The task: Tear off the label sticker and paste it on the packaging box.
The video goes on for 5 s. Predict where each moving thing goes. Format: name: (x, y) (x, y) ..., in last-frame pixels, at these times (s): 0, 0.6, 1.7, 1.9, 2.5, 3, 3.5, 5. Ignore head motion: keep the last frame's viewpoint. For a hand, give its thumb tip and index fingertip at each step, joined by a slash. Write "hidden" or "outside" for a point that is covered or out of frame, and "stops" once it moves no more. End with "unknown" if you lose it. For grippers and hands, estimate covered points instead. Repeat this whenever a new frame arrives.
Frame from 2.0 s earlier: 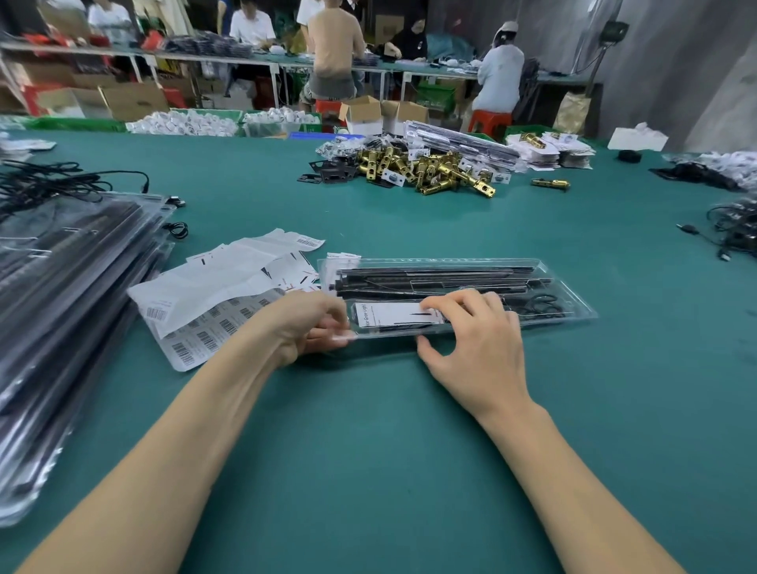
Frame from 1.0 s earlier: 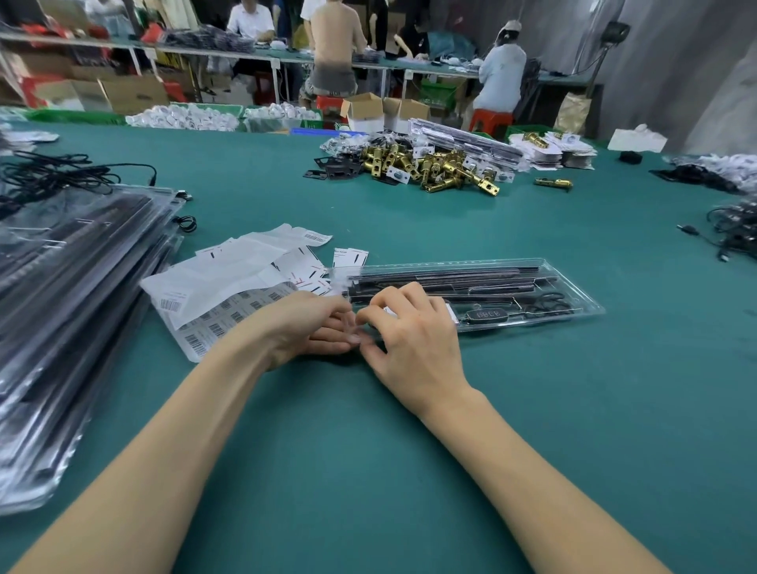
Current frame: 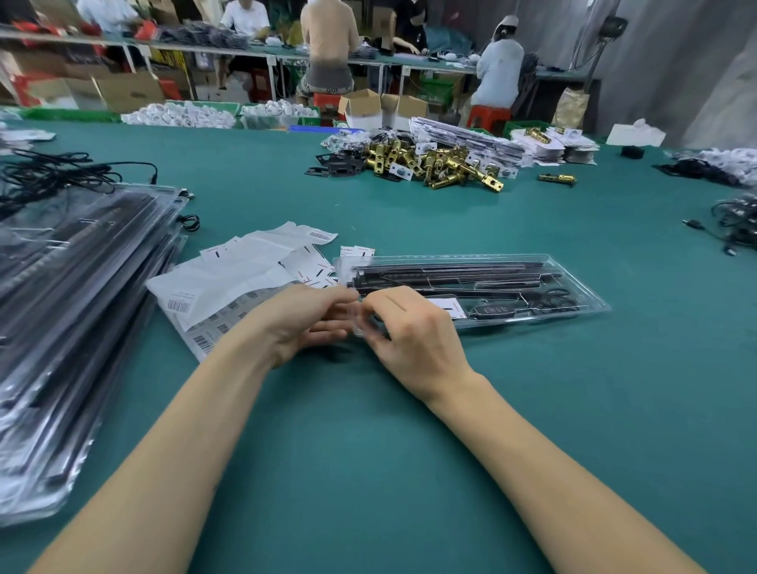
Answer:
clear plastic package with black rods: (471, 291) (461, 285) (446, 297) (446, 292) (427, 267) (435, 285) (455, 291) (465, 332)
strip of barcode labels: (232, 281) (232, 281) (232, 281) (232, 281) (232, 281) (232, 281) (232, 281) (306, 256)
left hand: (358, 295)/(360, 305) (359, 295)/(360, 299) (321, 299)/(318, 298) (337, 282)/(325, 283) (291, 220)/(320, 258) (352, 273)/(352, 303) (340, 291)/(330, 288) (296, 255)/(284, 231)
right hand: (364, 310)/(373, 314) (363, 339)/(356, 304) (458, 322)/(455, 311) (457, 323)/(453, 304) (458, 277)/(451, 250) (458, 245)/(461, 245) (462, 296)/(460, 296) (342, 278)/(340, 266)

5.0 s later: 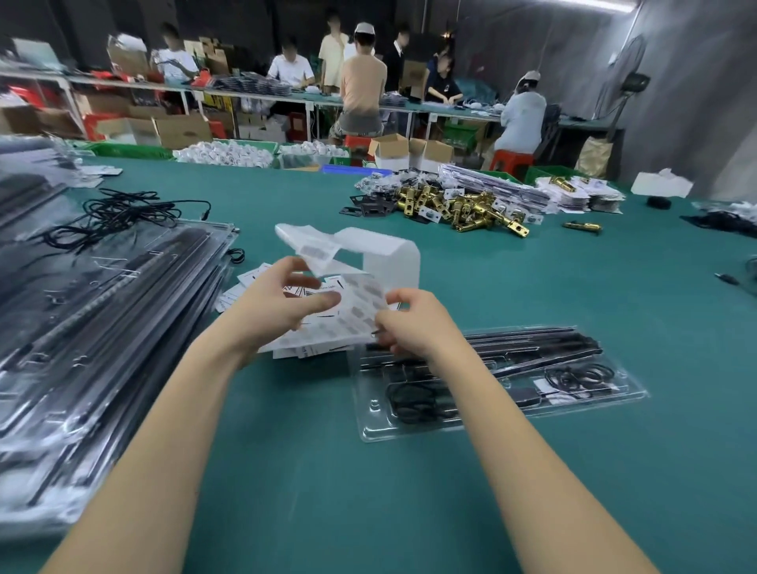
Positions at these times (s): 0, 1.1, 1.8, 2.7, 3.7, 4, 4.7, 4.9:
strip of barcode labels: (349, 296) (386, 290) (393, 289) (386, 294) (356, 350) stops
single barcode sticker: hidden hidden hidden (388, 325) (446, 303) (433, 313) (423, 315) (422, 317)
left hand: (337, 294)/(327, 271) (377, 315)/(371, 289) (385, 333)/(392, 319) (387, 334)/(393, 330) (285, 314)/(265, 261) (431, 346)/(430, 317) (417, 320)/(407, 318) (417, 324)/(407, 320)
right hand: (377, 317)/(376, 305) (400, 349)/(402, 337) (400, 328)/(402, 312) (402, 326)/(401, 334) (462, 297)/(456, 303) (442, 308)/(436, 314) stops

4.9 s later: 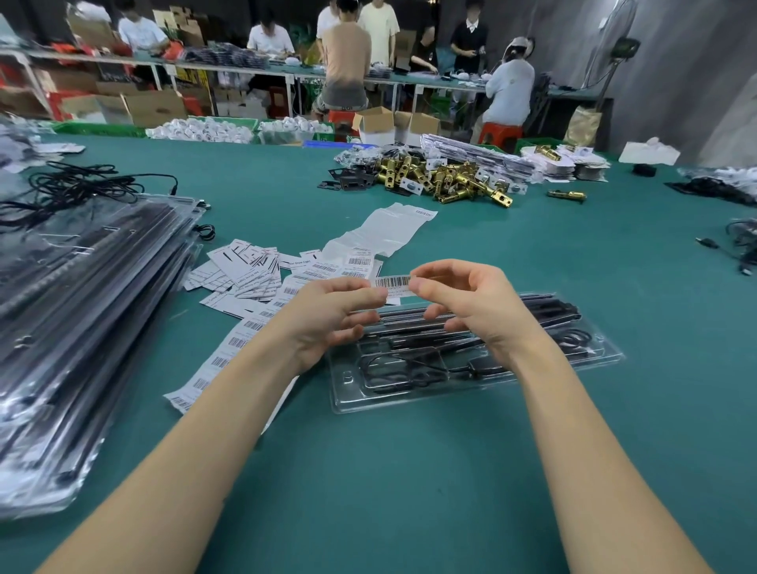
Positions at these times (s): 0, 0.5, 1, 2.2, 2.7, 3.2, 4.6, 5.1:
clear plastic package with black rods: (468, 350) (468, 350) (468, 350) (468, 350) (468, 350) (468, 350) (512, 332) (513, 296)
strip of barcode labels: (287, 298) (287, 298) (287, 298) (287, 298) (287, 298) (287, 298) (324, 281) (274, 306)
single barcode sticker: (394, 285) (399, 310) (400, 350) (400, 360) (399, 362) hidden (415, 236) (415, 236)
left hand: (389, 293)/(380, 290) (362, 279)/(356, 300) (396, 354)/(373, 345) (389, 372)/(371, 346) (389, 372)/(371, 345) (377, 369)/(372, 347) (336, 280)/(329, 275) (367, 289)/(368, 280)
right hand: (410, 278)/(412, 277) (415, 307)/(419, 311) (412, 348)/(417, 351) (412, 356)/(413, 353) (417, 363)/(422, 364) (358, 416)/(375, 341) (438, 351)/(439, 306) (423, 290)/(432, 284)

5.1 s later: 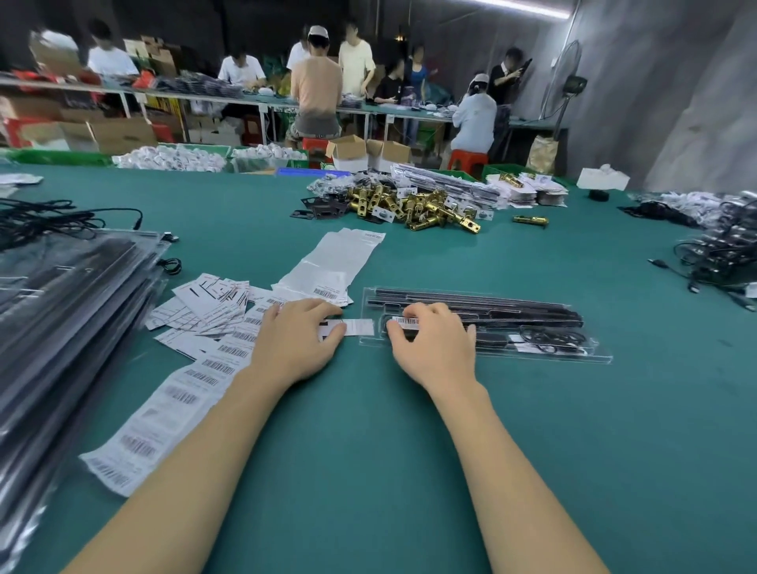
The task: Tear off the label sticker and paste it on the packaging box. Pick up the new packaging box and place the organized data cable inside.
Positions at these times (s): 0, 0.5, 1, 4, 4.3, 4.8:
clear plastic package with black rods: (483, 324) (457, 282) (445, 260) (386, 245) stops
strip of barcode labels: (242, 343) (120, 378) stops
clear plastic package with black rods: hidden hidden hidden (204, 268) (202, 234) (319, 206)
black USB data cable: hidden hidden hidden hidden (123, 205) (203, 208)
left hand: (340, 321)/(340, 311) (341, 319)/(342, 309) (341, 318)/(341, 308) (274, 327)/(268, 350) (259, 307)/(261, 322) (242, 307)/(231, 300)
right hand: (395, 320)/(405, 313) (379, 268)/(391, 270) (375, 266)/(399, 263) (253, 244)/(267, 251) (283, 213)/(268, 208) (383, 203)/(373, 191)

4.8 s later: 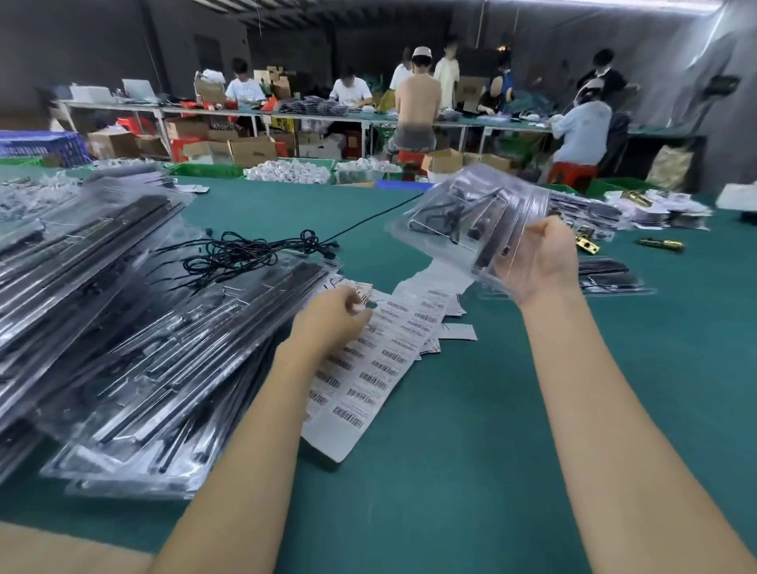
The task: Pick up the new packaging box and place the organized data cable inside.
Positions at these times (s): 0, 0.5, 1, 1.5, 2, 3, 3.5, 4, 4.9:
clear plastic package with black rods: (475, 225) (509, 386) (460, 381) (460, 381) (460, 381) (460, 381) (460, 381) (460, 381) (483, 366)
black USB data cable: (367, 221) (381, 296) (344, 269) (342, 242) (352, 250) (377, 238) (473, 252) (515, 268) (546, 268)
tangled bunch of black cables: (231, 256) (231, 256) (229, 256) (223, 254) (212, 251) (228, 255) stops
left hand: (372, 307)/(361, 299) (363, 296)/(355, 290) (310, 251)/(309, 230) (278, 214)/(279, 213) (289, 243)/(288, 201) (303, 197)/(290, 196) (331, 273)/(320, 278) (425, 271)/(414, 275) (459, 270)/(469, 293)
right hand: (521, 222)/(516, 211) (516, 354)/(504, 356) (357, 272)/(363, 260) (382, 255)/(369, 256) (399, 246)/(387, 247) (421, 239)/(407, 244) (490, 244)/(492, 232) (511, 266)/(502, 265) (522, 319)/(534, 310)

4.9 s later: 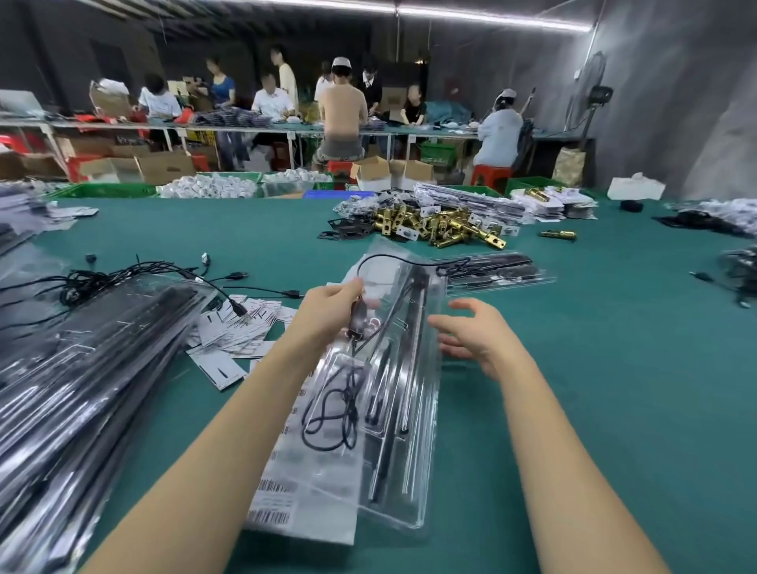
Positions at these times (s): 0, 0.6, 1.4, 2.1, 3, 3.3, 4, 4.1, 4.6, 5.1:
strip of barcode labels: (310, 414) (310, 414) (310, 414) (278, 378) (246, 353) (247, 345) (278, 390) stops
clear plastic package with black rods: (378, 379) (394, 364) (446, 362) (441, 333) (456, 356) stops
black USB data cable: (444, 266) (444, 266) (444, 266) (396, 302) (392, 302) (388, 274) (357, 289) (358, 285) stops
left hand: (359, 279)/(372, 301) (384, 279)/(382, 281) (431, 296)/(426, 268) (326, 370)/(329, 347) (345, 353)/(342, 337) (345, 345)/(334, 327) (363, 295)/(371, 282) (360, 291)/(371, 278) (354, 276)/(362, 260) (357, 271)/(373, 261)
right hand: (428, 321)/(441, 310) (436, 335)/(426, 327) (424, 264)/(434, 248) (439, 339)/(408, 327) (395, 304)/(413, 308) (384, 283)/(385, 294) (350, 311)/(352, 314) (358, 305)/(351, 298) (371, 270)/(364, 274) (372, 262)/(365, 252)

